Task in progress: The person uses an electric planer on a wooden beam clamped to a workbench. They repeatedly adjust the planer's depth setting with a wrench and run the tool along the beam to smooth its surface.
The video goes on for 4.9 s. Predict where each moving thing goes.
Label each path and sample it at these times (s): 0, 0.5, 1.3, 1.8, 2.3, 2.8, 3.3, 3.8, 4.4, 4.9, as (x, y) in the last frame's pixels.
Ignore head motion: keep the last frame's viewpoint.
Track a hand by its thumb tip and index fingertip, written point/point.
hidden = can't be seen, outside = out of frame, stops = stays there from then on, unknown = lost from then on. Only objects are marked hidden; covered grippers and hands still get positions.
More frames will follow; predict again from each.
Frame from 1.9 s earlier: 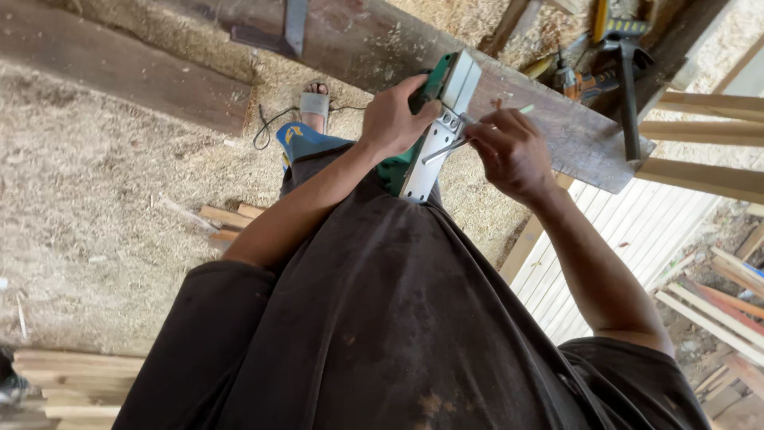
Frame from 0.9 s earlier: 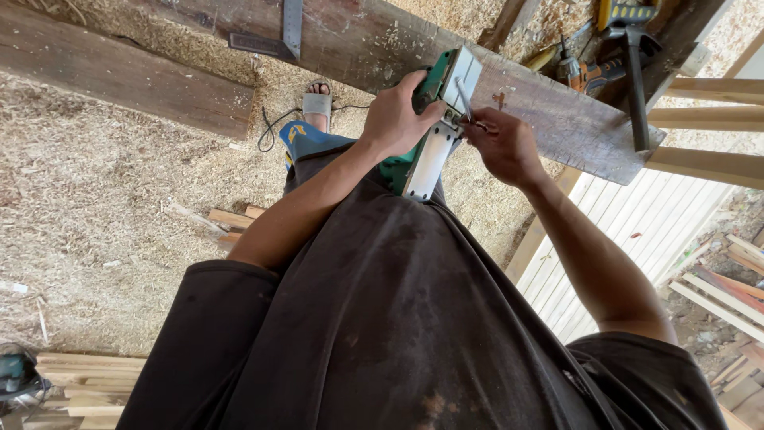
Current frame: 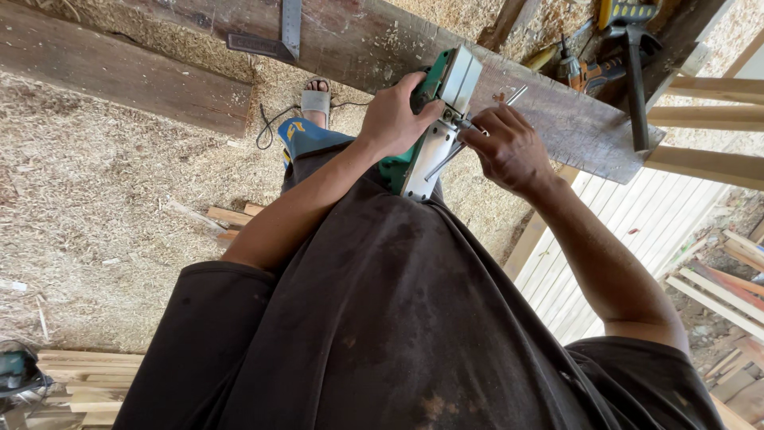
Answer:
metal T-handle socket wrench: (476, 131) (463, 132) (450, 124) (458, 133) (450, 119) (438, 111) (432, 109) (465, 121) (458, 119) (475, 116)
left hand: (440, 106)/(423, 79) (442, 105)/(419, 73) (434, 113)/(418, 73) (431, 99)/(421, 68) (433, 95)/(425, 66) (439, 84)/(424, 58) (431, 95)/(428, 66) (420, 105)/(410, 77) (430, 101)/(416, 78) (428, 104)/(413, 81)
right hand: (466, 137)/(459, 137) (460, 134)/(460, 131) (446, 122)/(451, 133) (454, 132)/(456, 116) (446, 115)/(443, 103) (430, 125)/(430, 100) (422, 117)/(434, 105) (454, 125)/(461, 118) (455, 138)/(430, 131) (461, 120)/(460, 117)

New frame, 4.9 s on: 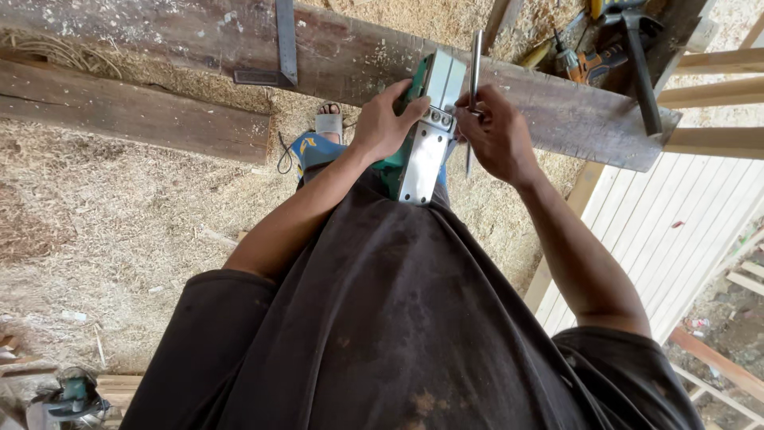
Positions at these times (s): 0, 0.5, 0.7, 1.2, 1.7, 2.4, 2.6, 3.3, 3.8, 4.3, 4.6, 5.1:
metal T-handle socket wrench: (472, 107) (457, 122) (455, 116) (456, 113) (455, 130) (444, 125) (443, 124) (437, 114) (448, 117) (444, 122) (450, 118) (444, 121)
left hand: (427, 103)/(411, 85) (431, 110)/(413, 83) (430, 111)/(412, 87) (430, 108)/(412, 84) (432, 112)/(415, 87) (432, 109)/(413, 84) (431, 111)/(411, 86) (430, 113)/(412, 75) (433, 112)/(421, 71) (438, 109)/(426, 73) (437, 108)/(422, 71) (437, 108)/(416, 64)
right hand: (458, 113)/(457, 111) (458, 125)/(441, 131) (455, 131)/(433, 132) (458, 99)/(446, 108) (452, 140)/(455, 121) (447, 120)/(449, 117) (440, 125)/(445, 121) (434, 115)/(443, 117) (446, 121)/(452, 113) (439, 128)/(437, 110) (436, 135)/(436, 116) (429, 130)/(435, 120)

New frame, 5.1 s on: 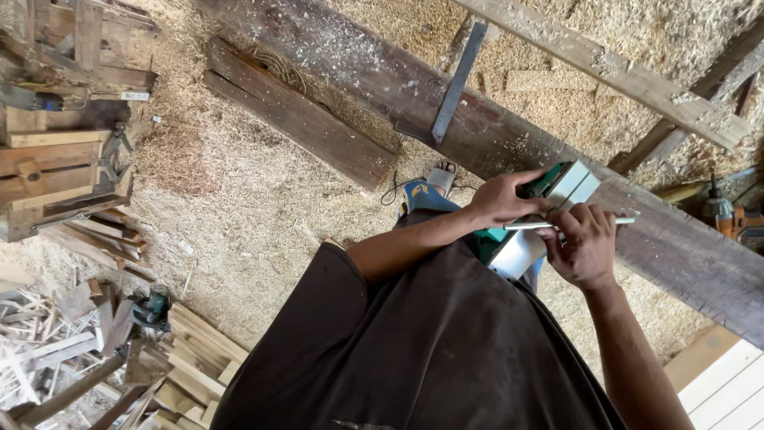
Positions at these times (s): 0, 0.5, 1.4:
metal T-handle socket wrench: (559, 225) (581, 201) (571, 204)
left hand: (556, 210)/(549, 165) (545, 200)/(551, 169) (566, 188)/(571, 150)
right hand: (540, 227)/(550, 220) (575, 217)/(580, 212) (558, 210)/(547, 193)

